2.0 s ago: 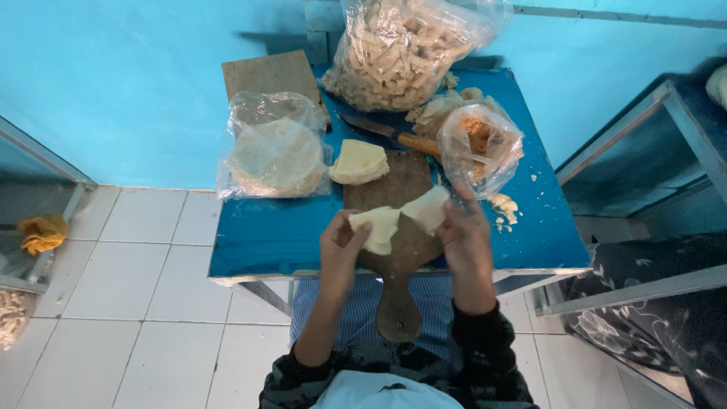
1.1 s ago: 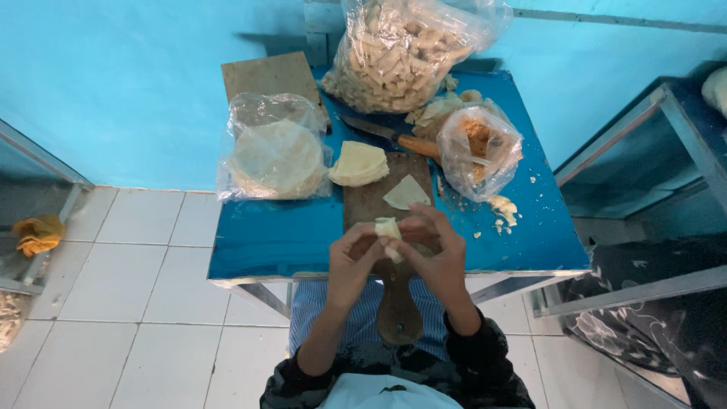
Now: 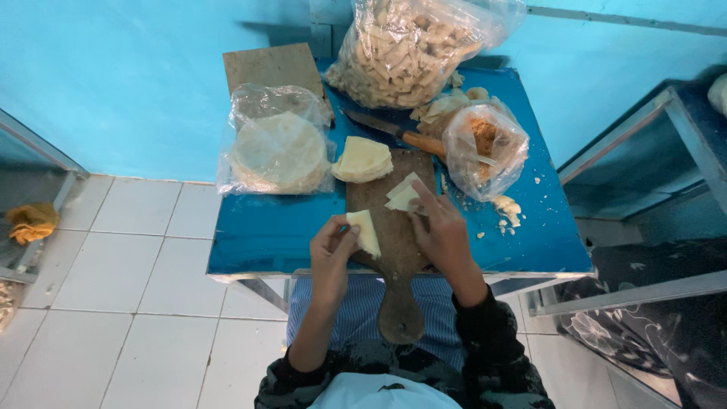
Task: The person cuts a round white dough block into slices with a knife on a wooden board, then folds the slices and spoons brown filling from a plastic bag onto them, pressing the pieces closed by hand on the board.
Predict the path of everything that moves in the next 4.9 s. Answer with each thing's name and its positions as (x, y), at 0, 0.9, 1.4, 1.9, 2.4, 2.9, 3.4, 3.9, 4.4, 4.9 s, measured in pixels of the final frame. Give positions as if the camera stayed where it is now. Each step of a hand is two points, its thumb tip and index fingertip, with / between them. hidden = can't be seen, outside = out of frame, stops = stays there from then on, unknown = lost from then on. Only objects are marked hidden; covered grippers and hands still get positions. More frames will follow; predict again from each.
small stack of pale dough wedges: (363, 232) (375, 235) (356, 231) (358, 232) (386, 237) (365, 238) (360, 238) (394, 252) (367, 243) (350, 241)
thin triangular dough sheet: hidden (419, 223) (400, 212) (399, 216) (406, 214) stops
thin triangular dough sheet: hidden hidden hidden hidden hidden hidden hidden hidden (422, 235) (406, 222)
left hand: (356, 228)/(360, 221) (364, 230)/(363, 225) (350, 228)/(348, 223) (353, 228)/(352, 225) (382, 245)/(382, 232) (357, 222)/(352, 211) (349, 223)/(345, 217) (387, 244)/(386, 237) (363, 235)/(358, 228) (345, 233)/(338, 226)
right hand: (412, 215)/(416, 181) (442, 218)/(448, 197) (407, 221)/(413, 198) (408, 228)/(412, 203) (392, 256)/(419, 221) (437, 226)/(454, 200) (432, 230)/(445, 200) (407, 251)/(424, 220) (447, 232)/(454, 211) (411, 233)/(417, 223)

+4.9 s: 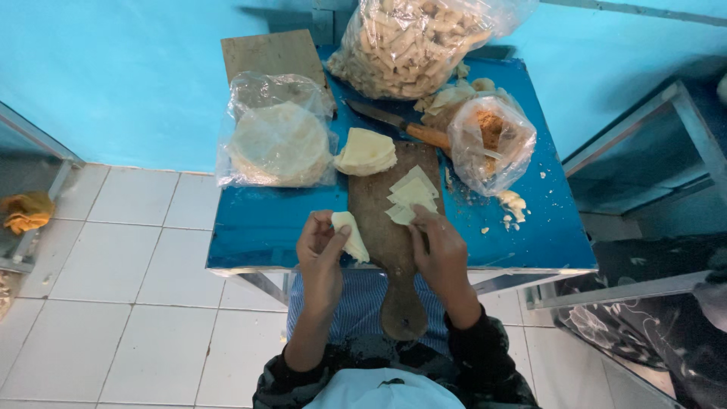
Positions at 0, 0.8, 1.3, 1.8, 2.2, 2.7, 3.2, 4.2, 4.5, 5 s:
small stack of pale dough wedges: (351, 235) (404, 253) (362, 239) (348, 236) (391, 254) (408, 258) (396, 256) (346, 226) (374, 171) (356, 159)
thin triangular dough sheet: hidden hidden (445, 229) (410, 234) stops
left hand: (347, 227)/(339, 220) (400, 253)/(398, 244) (346, 234)/(350, 227) (331, 234)/(333, 230) (385, 260)/(381, 252) (403, 268)/(403, 263) (388, 252)/(387, 244) (329, 220)/(330, 218) (370, 167)/(355, 147) (365, 184)/(350, 156)
right hand: (413, 227)/(419, 217) (411, 259)/(434, 230) (469, 229)/(479, 210) (412, 246)/(418, 235) (405, 276)/(430, 249) (412, 278)/(442, 247) (442, 252)/(452, 227) (430, 263)/(432, 248) (530, 235)/(521, 207) (537, 231)/(508, 210)

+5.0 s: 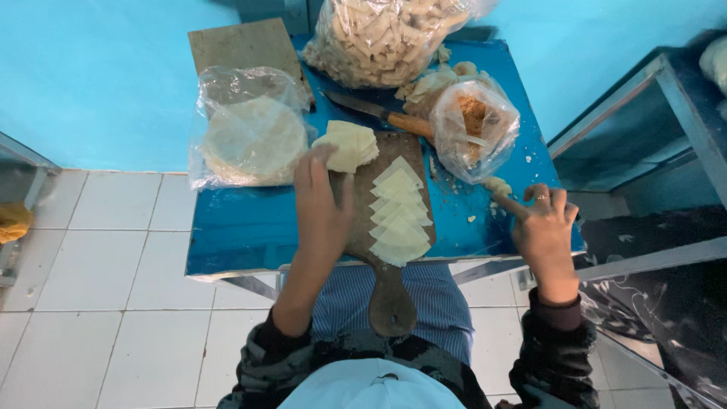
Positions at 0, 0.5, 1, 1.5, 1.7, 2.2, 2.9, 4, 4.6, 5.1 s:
left hand: (349, 178)/(332, 150) (378, 243)/(378, 228) (391, 258)/(390, 247) stops
right hand: (525, 215)/(496, 195) (500, 233)/(490, 207) (430, 242)/(407, 224) (432, 237)/(408, 221) (432, 236)/(407, 222) (432, 228)/(418, 204) (432, 221)/(413, 192) (426, 195)/(402, 176) (430, 189)/(409, 166) (461, 194)/(446, 173)

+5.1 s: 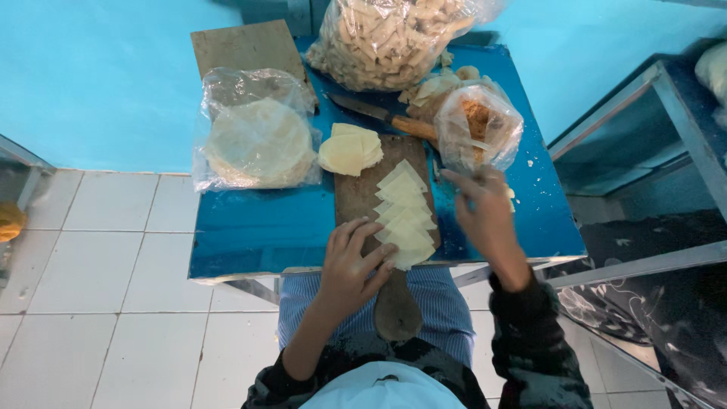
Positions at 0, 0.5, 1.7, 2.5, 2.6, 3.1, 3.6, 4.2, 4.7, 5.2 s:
small white plastic spoon: (479, 144) (479, 144) (479, 144) (479, 144) (479, 144) (479, 144) (479, 144) (480, 136) (480, 129) (487, 131)
right hand: (462, 197)/(447, 176) (516, 215)/(499, 195) (431, 199)/(412, 171) (432, 198)/(411, 184) (437, 199)/(417, 182) (436, 222)/(415, 203) (440, 243)/(418, 223) (481, 145)/(483, 114) (478, 126)/(478, 91) (502, 119)/(510, 89)

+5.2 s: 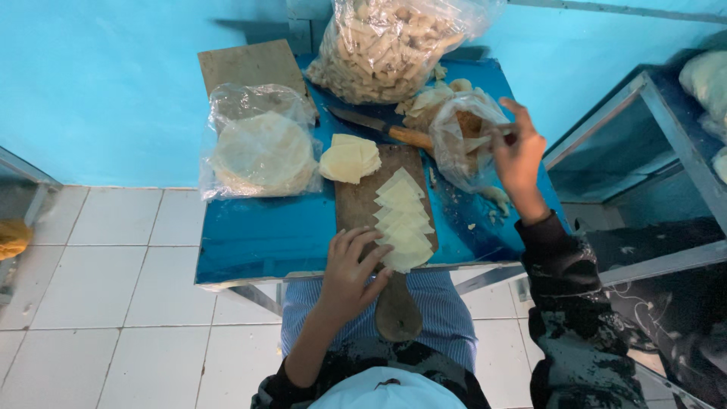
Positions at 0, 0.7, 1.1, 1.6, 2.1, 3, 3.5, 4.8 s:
small white plastic spoon: (482, 140) (482, 145) (482, 141) (448, 211) (417, 244) (472, 154) stops
left hand: (389, 269)/(387, 248) (381, 265)/(369, 249) (380, 259)/(368, 245) (379, 256)/(370, 245) (374, 249)/(369, 241) (391, 253)/(393, 240) (396, 263)/(398, 251) (387, 258)/(390, 247)
right hand: (495, 128)/(502, 99) (504, 135)/(514, 109) (512, 130)/(530, 106) (481, 204)/(490, 176) (453, 254)/(476, 232) (476, 199)/(502, 172) (416, 263)/(440, 231) (406, 258)/(420, 218)

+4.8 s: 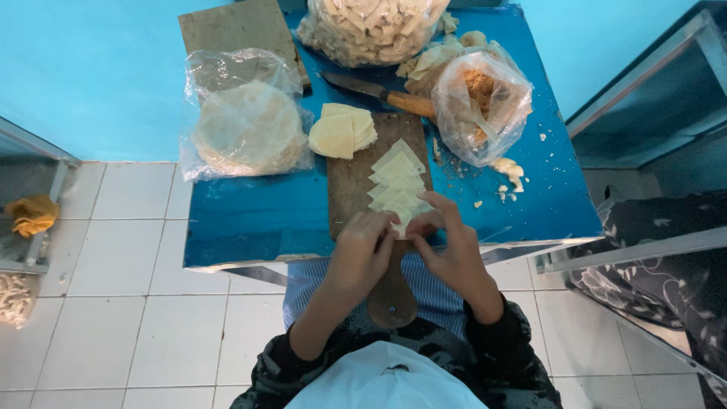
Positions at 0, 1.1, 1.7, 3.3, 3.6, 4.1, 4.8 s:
small white plastic spoon: (482, 120) (482, 120) (482, 120) hidden hidden (483, 116) (457, 176)
left hand: (390, 236)/(393, 225) (387, 226)/(390, 222) (387, 222)/(389, 215) (371, 212)/(361, 186) (368, 212)/(360, 190) (373, 221)/(361, 203) (383, 224)/(374, 213)
right hand: (411, 235)/(425, 193) (404, 229)/(399, 195) (406, 232)/(407, 205) outside (492, 121)/(502, 96) (505, 112)/(510, 83) (497, 177)/(509, 144)

